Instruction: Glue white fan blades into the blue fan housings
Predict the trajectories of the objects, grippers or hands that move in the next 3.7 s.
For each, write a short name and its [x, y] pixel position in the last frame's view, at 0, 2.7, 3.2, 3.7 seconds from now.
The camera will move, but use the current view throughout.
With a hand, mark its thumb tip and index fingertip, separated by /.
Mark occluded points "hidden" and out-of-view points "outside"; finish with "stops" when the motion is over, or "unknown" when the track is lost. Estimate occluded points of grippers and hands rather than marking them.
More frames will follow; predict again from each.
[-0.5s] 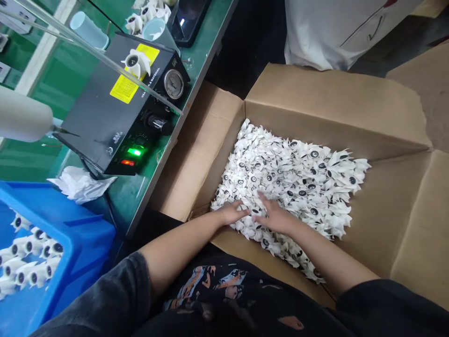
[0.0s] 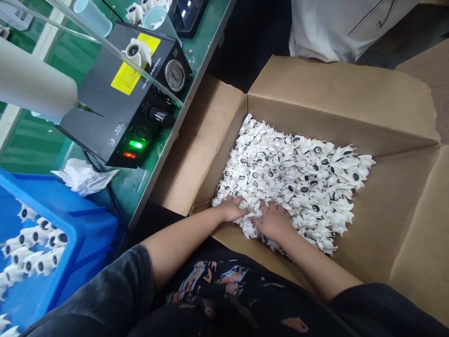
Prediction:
bunch of white fan blades: [248, 212] [281, 188] outside hidden
left hand: [252, 212]/[241, 199] [280, 189]/[278, 179] outside [137, 253]/[129, 217]

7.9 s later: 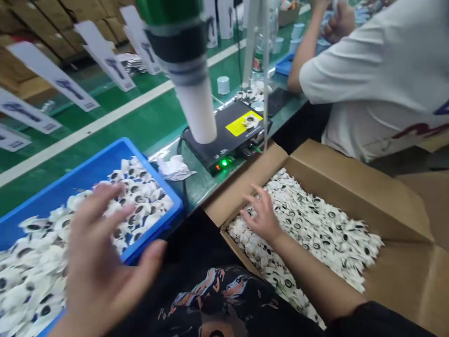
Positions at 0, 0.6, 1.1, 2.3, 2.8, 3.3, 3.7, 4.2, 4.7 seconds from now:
bunch of white fan blades: hidden hidden [262, 249] [263, 253] [261, 252] [269, 252] [293, 230] [319, 196] [277, 201]
left hand: [160, 243]/[135, 206] [262, 245]/[260, 226] [257, 247]/[254, 230] [264, 255]/[255, 236] [272, 239]/[264, 249] [280, 241]/[269, 242] [295, 226]/[280, 215] [323, 202]/[312, 189] [281, 207]/[272, 188]
right hand: [242, 209]/[240, 197] [261, 266]/[262, 241] [264, 269]/[267, 250] [263, 268]/[269, 246] [266, 256]/[270, 245] [262, 255]/[273, 243] [280, 236]/[291, 220] [298, 212]/[315, 183] [254, 223]/[263, 189]

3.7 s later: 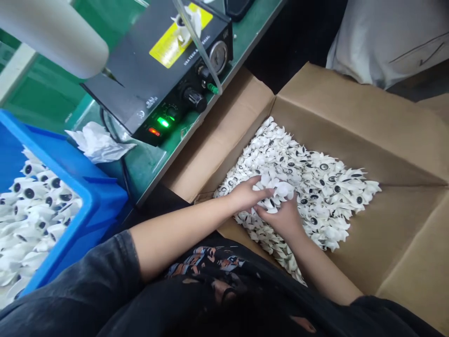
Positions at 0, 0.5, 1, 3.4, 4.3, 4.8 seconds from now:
bunch of white fan blades: [274, 194] [298, 159] [198, 195] hidden hidden hidden
white glue dispenser with green cap: [56, 33] [56, 33] [56, 33] outside hidden hidden
left hand: [275, 191]/[262, 178] [302, 170]/[290, 146] [192, 213]/[211, 162] unknown
right hand: [258, 204]/[272, 183] [267, 186]/[294, 137] [160, 239]/[172, 174] unknown

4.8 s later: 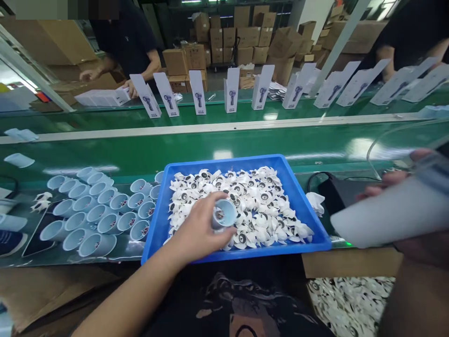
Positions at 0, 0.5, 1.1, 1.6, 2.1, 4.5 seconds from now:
white glue dispenser with green cap: [393, 196] [371, 204] [371, 204] [371, 204] [371, 204] [422, 185]
light blue fan housing: [224, 213] [201, 204] [206, 214] [218, 228] [209, 217] [250, 153]
white fan blade: hidden hidden [253, 215] [222, 219] [208, 217] hidden
left hand: [233, 227]/[229, 199] [209, 213]/[205, 191] [217, 229]/[209, 197] [225, 230]/[226, 211] [227, 226]/[218, 204] [279, 278]/[266, 225]

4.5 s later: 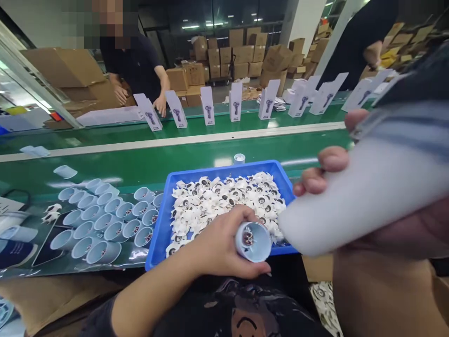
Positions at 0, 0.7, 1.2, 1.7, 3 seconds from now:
white glue dispenser with green cap: [375, 183] [351, 175] [361, 202] [348, 217] [348, 217]
light blue fan housing: [253, 242] [275, 248] [203, 211] [173, 203] [187, 205]
left hand: [270, 272]/[259, 225] [302, 278]/[283, 241] [221, 221]/[209, 195] [184, 207]/[176, 190] [199, 215]/[187, 195]

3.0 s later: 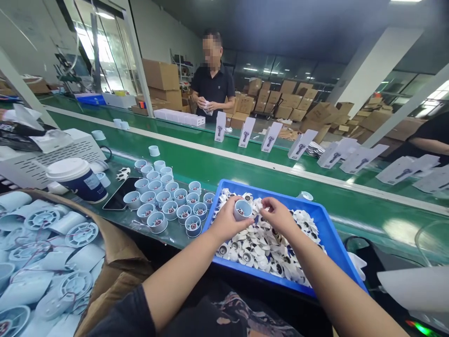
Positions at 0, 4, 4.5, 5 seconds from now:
white glue dispenser with green cap: [418, 291] hidden hidden [406, 267]
light blue fan housing: [243, 210] [304, 192] stops
light blue fan housing: hidden [326, 268] [241, 213] [235, 206]
left hand: [252, 222]/[243, 201] [350, 290]/[337, 260] [256, 222]/[247, 206] [248, 211]/[238, 196]

